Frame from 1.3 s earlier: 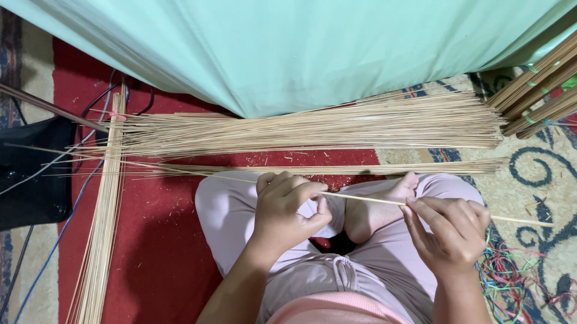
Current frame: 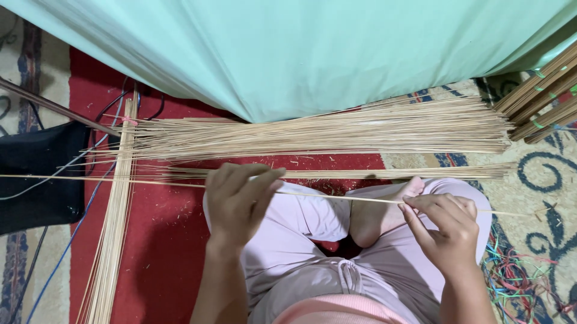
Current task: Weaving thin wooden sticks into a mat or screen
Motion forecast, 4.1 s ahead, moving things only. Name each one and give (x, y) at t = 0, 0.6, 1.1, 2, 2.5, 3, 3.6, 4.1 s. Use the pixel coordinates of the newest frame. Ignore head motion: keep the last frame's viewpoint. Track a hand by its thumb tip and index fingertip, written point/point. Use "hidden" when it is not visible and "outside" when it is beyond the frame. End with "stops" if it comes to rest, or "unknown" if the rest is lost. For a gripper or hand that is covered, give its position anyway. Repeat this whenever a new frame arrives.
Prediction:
long thin wooden stick: (305, 194) (312, 195) (327, 200) (328, 199) (327, 197) (327, 194) (321, 194) (305, 194)
left hand: (279, 178)/(282, 173) (327, 198)/(319, 193) (317, 197)/(313, 206) (326, 203)/(321, 198) (323, 196)/(322, 198) (318, 191)/(322, 195) (298, 178)/(302, 183) (281, 170)/(285, 170)
right hand: (403, 205)/(407, 206) (406, 205)/(412, 207) (411, 208)/(415, 210) (413, 207)/(417, 210) (413, 206)/(418, 209) (408, 204)/(414, 207) (406, 204)/(411, 206) (397, 204)/(401, 204)

